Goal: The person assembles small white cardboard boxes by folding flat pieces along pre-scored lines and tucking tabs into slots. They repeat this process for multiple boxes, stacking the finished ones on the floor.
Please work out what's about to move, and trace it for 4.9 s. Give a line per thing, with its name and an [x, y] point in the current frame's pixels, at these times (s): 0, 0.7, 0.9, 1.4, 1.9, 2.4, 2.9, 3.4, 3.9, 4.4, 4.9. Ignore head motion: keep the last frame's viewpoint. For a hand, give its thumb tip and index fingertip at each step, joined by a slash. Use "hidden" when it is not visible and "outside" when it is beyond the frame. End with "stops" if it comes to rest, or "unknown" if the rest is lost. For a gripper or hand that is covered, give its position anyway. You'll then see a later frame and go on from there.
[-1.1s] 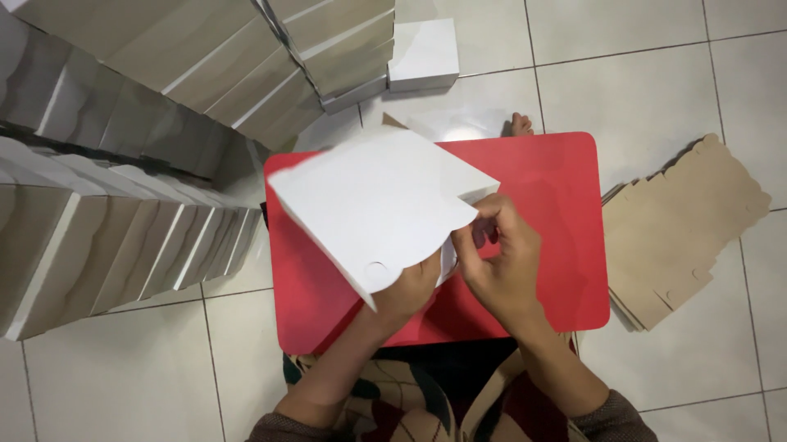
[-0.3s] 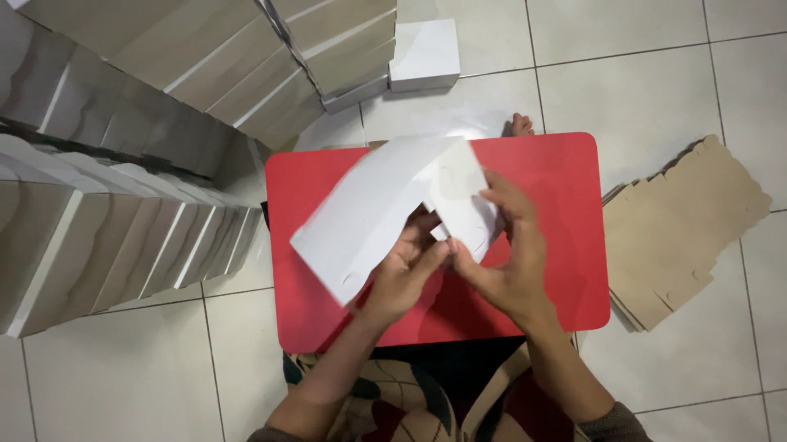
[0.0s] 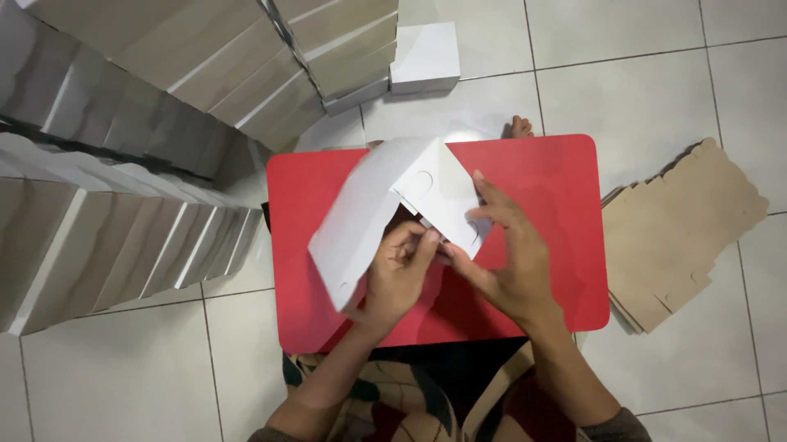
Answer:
white folding cardboard box with brown interior: [400, 211] [388, 204] [390, 195] [391, 191] [390, 189] [394, 190] [420, 177] [418, 176] [429, 174] [432, 182] [516, 250]
left hand: [432, 236]/[437, 240] [431, 222]/[425, 237] [429, 220]/[428, 237] [417, 222]/[393, 197] [425, 227]/[403, 204] [436, 226]/[419, 206] [466, 257]/[454, 222] [449, 254]/[443, 221] [433, 234]/[429, 217] [417, 235]/[418, 231] [430, 288]/[425, 289]
right hand: [446, 243]/[474, 214] [457, 219]/[463, 233] [453, 223]/[461, 240] [443, 227]/[445, 242] [445, 235]/[448, 239] [457, 235]/[459, 246] [477, 225]/[479, 243] [456, 227]/[460, 240] [435, 257]/[435, 246] [520, 205]/[471, 206] [536, 168]/[514, 177]

